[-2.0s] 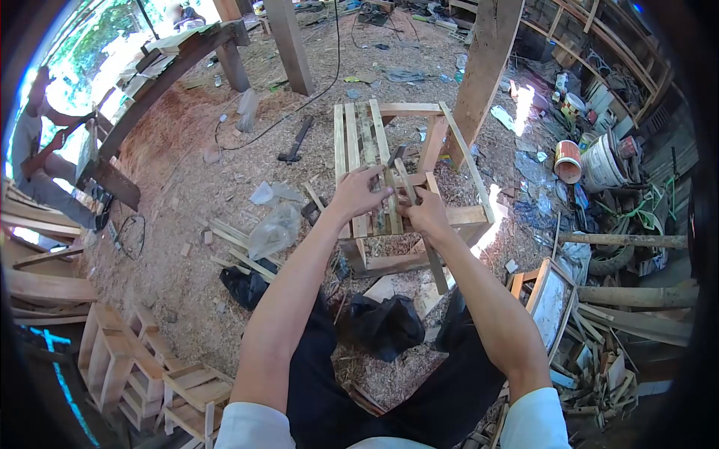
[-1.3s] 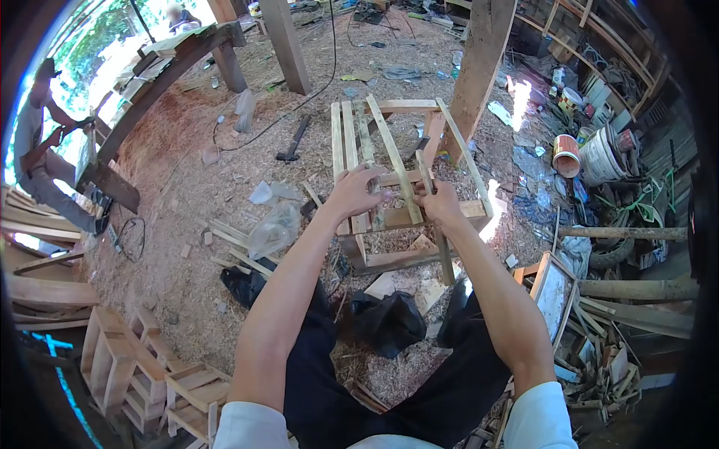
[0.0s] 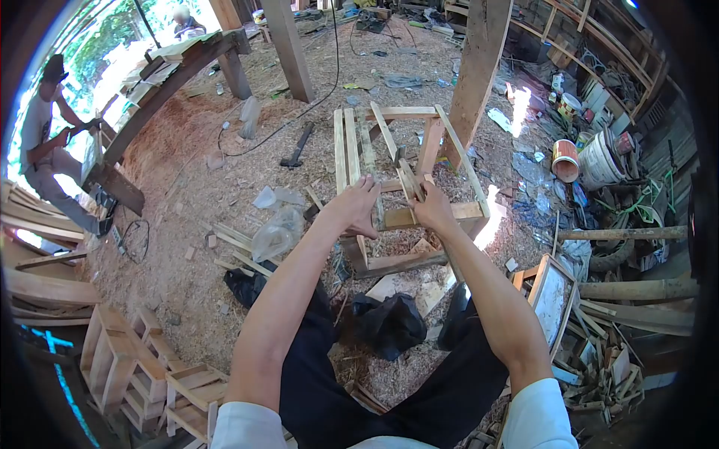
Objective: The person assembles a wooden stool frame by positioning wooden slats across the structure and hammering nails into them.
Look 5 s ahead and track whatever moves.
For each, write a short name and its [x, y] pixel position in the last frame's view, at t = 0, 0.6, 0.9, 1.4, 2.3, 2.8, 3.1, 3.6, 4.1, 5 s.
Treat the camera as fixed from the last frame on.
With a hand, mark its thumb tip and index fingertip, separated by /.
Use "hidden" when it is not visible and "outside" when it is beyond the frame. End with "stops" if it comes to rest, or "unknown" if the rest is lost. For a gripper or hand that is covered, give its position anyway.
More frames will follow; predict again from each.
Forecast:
wooden-handled hammer: [422, 202] [414, 210] [413, 214] stops
pale wooden slat: [394, 155] [381, 162] stops
left hand: [371, 235]/[374, 182] [383, 220]/[377, 178] stops
right hand: [409, 202]/[419, 189] [394, 202]/[404, 195] [391, 206]/[400, 199] [394, 206]/[401, 196] [395, 207]/[405, 201] [396, 207]/[406, 200] [396, 207]/[406, 202] [391, 207]/[399, 201] [389, 203]/[396, 196] [393, 204]/[403, 201]

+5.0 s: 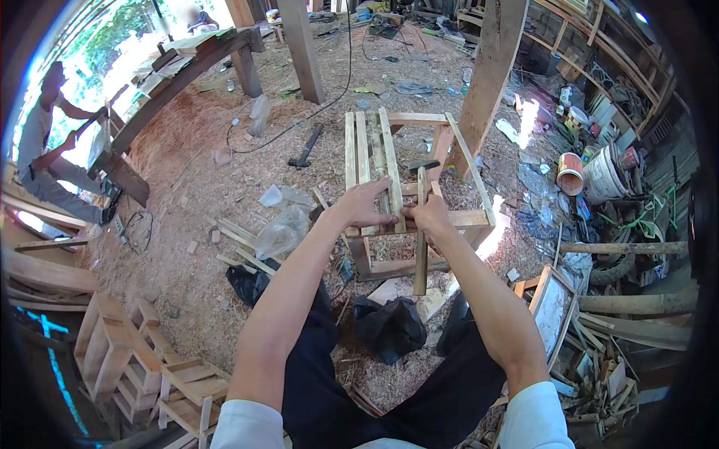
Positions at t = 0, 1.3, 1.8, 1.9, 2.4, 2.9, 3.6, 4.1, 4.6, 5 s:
wooden-handled hammer: [422, 222] [488, 227] [497, 227] [501, 232] [509, 241] [502, 239] [515, 243] [506, 242] stops
pale wooden slat: [392, 167] [464, 171] [467, 169] [467, 171] [470, 171] [470, 164] [478, 172] stops
left hand: [394, 222]/[387, 179] [465, 199]/[462, 196] [472, 198]/[471, 197] [471, 201]/[468, 199] [477, 200]/[471, 200] [476, 197]/[468, 194] [481, 198]/[475, 199] stops
right hand: [401, 208]/[410, 205] [476, 212]/[482, 208] [485, 209]/[489, 209] [489, 215]/[494, 213] [494, 226]/[499, 226] [487, 225]/[492, 221] [501, 228]/[505, 233] [492, 224]/[493, 225] stops

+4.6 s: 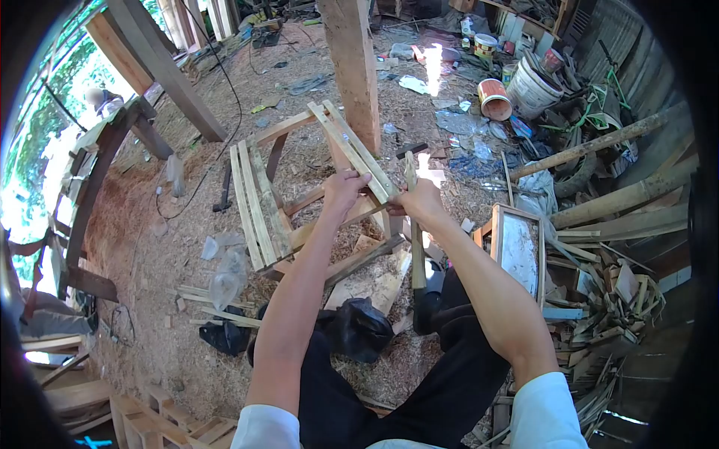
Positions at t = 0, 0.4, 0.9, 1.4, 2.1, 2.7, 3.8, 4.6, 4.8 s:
wooden-handled hammer: [415, 210] [416, 210] [417, 210] [418, 209] [434, 224] stops
right hand: [392, 199]/[396, 198] [392, 197]/[399, 197] [393, 198]/[397, 198] [397, 195]/[400, 200] [410, 206]/[423, 207] [410, 213]/[421, 213] [411, 211]/[420, 207] stops

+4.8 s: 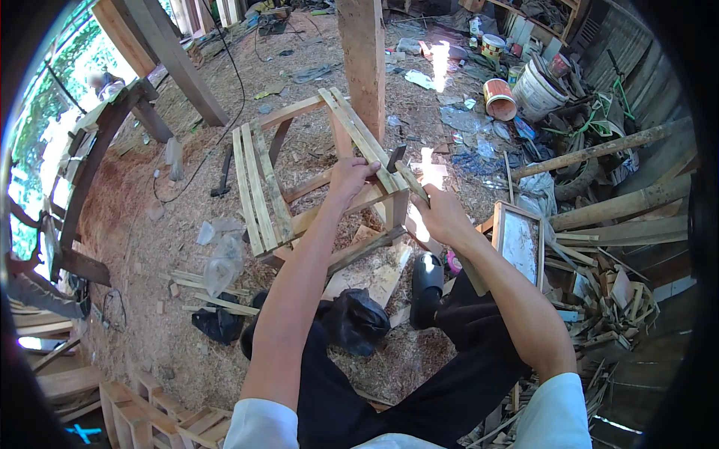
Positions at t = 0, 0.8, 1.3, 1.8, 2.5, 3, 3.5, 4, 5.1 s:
wooden-handled hammer: [439, 216] [440, 221] [436, 215] [434, 220] [436, 213] [436, 202] [433, 229] [439, 198] [430, 204]
left hand: [378, 167]/[377, 170] [379, 165]/[378, 169] [379, 166]/[377, 169] [380, 164]/[380, 168] [378, 165]/[377, 168] [379, 168]/[377, 169] [380, 167]/[377, 170] [378, 168]/[375, 169] [368, 172]/[361, 173]
right hand: [416, 197]/[427, 199] [417, 205]/[427, 205] [415, 201]/[425, 202] [413, 205]/[425, 206] [420, 199]/[429, 202] [418, 198]/[429, 199] [414, 217]/[423, 215] [422, 193]/[430, 194] [409, 195]/[418, 191]

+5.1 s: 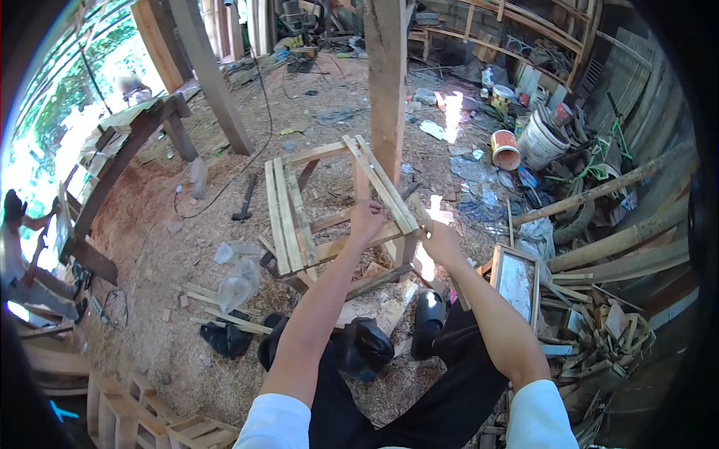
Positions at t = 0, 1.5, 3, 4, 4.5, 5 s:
wooden-handled hammer: [437, 241] [418, 233] [411, 221] [385, 210] [393, 221] [390, 219]
pale wooden slat: [376, 182] [380, 188] [344, 214] [290, 232] [290, 241] [289, 238]
wooden stool frame: [338, 218] [339, 217] [315, 224] [288, 229] stops
left hand: [386, 213]/[379, 213] [306, 222]/[275, 198] [304, 267]/[302, 233] [310, 223]/[305, 221] [318, 229]/[311, 223] [320, 229]/[311, 228]
right hand: [420, 233]/[428, 231] [403, 212]/[404, 220] [400, 201]/[408, 202] [369, 194]/[366, 188] [372, 210]/[369, 203] [369, 209]/[366, 200]

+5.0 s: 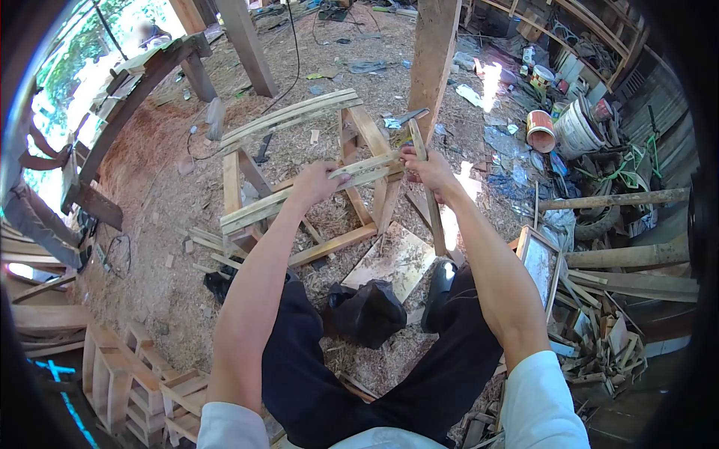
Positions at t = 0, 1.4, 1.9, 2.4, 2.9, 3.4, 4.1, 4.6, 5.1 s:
wooden-handled hammer: [428, 177] [428, 179] [429, 195] [434, 186] [430, 192] [429, 176] [431, 184] [421, 204] [368, 220]
left hand: [349, 178]/[338, 176] [349, 175]/[338, 175] [352, 173]/[339, 176] [355, 174]/[340, 177] [353, 173]/[340, 177] [353, 175]/[339, 179] [353, 175]/[340, 182] [350, 173]/[338, 178] [283, 182]/[277, 191]
right hand: [407, 163]/[403, 153] [409, 168]/[404, 156] [405, 174]/[419, 176] [416, 167]/[425, 171] [410, 172]/[420, 173] [414, 160]/[422, 163] [415, 171]/[424, 175] [404, 183]/[416, 190] [345, 208]/[355, 202]

